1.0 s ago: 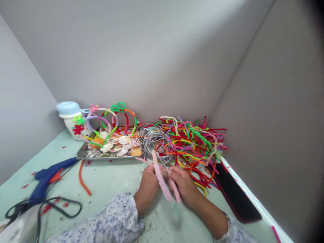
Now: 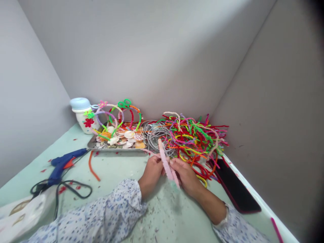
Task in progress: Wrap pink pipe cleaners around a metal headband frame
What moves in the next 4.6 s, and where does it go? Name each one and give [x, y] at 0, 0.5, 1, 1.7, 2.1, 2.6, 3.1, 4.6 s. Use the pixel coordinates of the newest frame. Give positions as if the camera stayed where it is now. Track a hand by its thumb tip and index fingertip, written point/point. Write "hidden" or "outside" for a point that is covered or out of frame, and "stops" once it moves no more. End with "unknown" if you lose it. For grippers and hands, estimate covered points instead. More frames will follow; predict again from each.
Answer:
headband wrapped in pink and mint pipe cleaners: [171, 180] [180, 181] [198, 181] [171, 188] [178, 184] [156, 202] [158, 202] [174, 194]

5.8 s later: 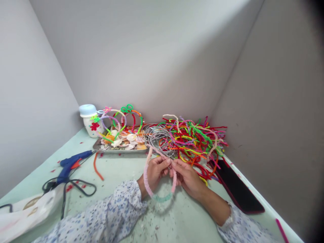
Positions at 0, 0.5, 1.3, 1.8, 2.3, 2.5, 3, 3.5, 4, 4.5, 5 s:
headband wrapped in pink and mint pipe cleaners: [159, 199] [172, 195] [201, 190] [207, 192] [213, 186] [212, 185] [209, 189] [209, 190] [173, 203] [165, 210] [160, 209]

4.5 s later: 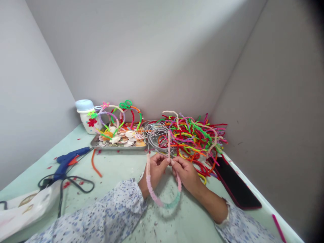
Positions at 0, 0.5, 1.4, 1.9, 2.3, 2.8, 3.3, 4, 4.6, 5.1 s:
headband wrapped in pink and mint pipe cleaners: [165, 206] [160, 206] [169, 196] [165, 199] [166, 197] [171, 189] [168, 187] [172, 179] [174, 180] [179, 172]

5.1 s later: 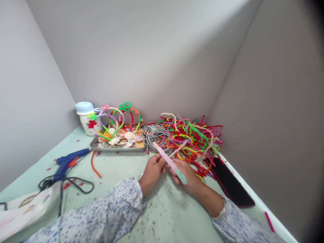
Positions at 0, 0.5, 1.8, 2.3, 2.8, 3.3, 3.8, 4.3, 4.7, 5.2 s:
headband wrapped in pink and mint pipe cleaners: [177, 172] [174, 182] [161, 198] [168, 195] [164, 206] [165, 198] [174, 190] [165, 174] [172, 156] [180, 156]
right hand: [170, 161]/[169, 168] [169, 163]/[168, 166] [171, 159]/[170, 161] [172, 158]/[171, 161] [171, 160]/[169, 162] [172, 160]/[170, 161] [172, 162]/[171, 162] [169, 164]/[169, 160] [172, 161]/[171, 163] [173, 160]/[171, 167]

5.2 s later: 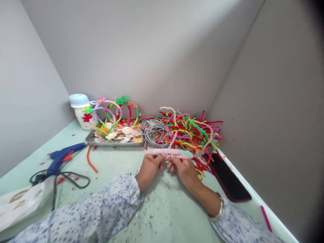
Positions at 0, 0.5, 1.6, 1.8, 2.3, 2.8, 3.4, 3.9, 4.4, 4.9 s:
headband wrapped in pink and mint pipe cleaners: [178, 152] [182, 145] [177, 129] [179, 130] [176, 129] [174, 130] [175, 129] [174, 129] [176, 129] [171, 130]
left hand: [166, 155]/[167, 162] [167, 157]/[168, 160] [170, 158]/[170, 162] [171, 158]/[172, 159] [171, 158]/[172, 161] [173, 158]/[173, 161] [172, 158]/[172, 160] [172, 160]/[172, 162] [174, 162]/[173, 164] [175, 163]/[174, 165]
right hand: [172, 155]/[169, 163] [172, 155]/[172, 157] [173, 157]/[173, 157] [173, 156]/[172, 158] [172, 156]/[173, 157] [174, 155]/[174, 156] [174, 156]/[174, 156] [173, 155]/[173, 156] stops

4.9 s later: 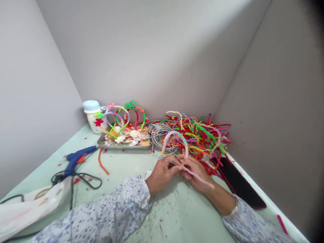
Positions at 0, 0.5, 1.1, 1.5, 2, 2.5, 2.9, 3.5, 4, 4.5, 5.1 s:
headband wrapped in pink and mint pipe cleaners: [178, 134] [183, 130] [182, 133] [186, 131] [182, 137] [185, 136] [183, 136] [182, 137] stops
left hand: [184, 166]/[183, 168] [182, 160]/[180, 161] [179, 158]/[178, 161] [177, 155]/[178, 159] [177, 157]/[176, 160] [181, 165]/[182, 163] [178, 165]/[180, 166] [178, 165]/[181, 167] [180, 163]/[181, 165] [177, 163]/[180, 166] [177, 164]/[181, 167]
right hand: [182, 161]/[179, 159] [181, 157]/[180, 157] [181, 157]/[181, 156] [181, 156]/[181, 156] [184, 156]/[183, 159] [185, 157]/[185, 161] [184, 158]/[185, 163] stops

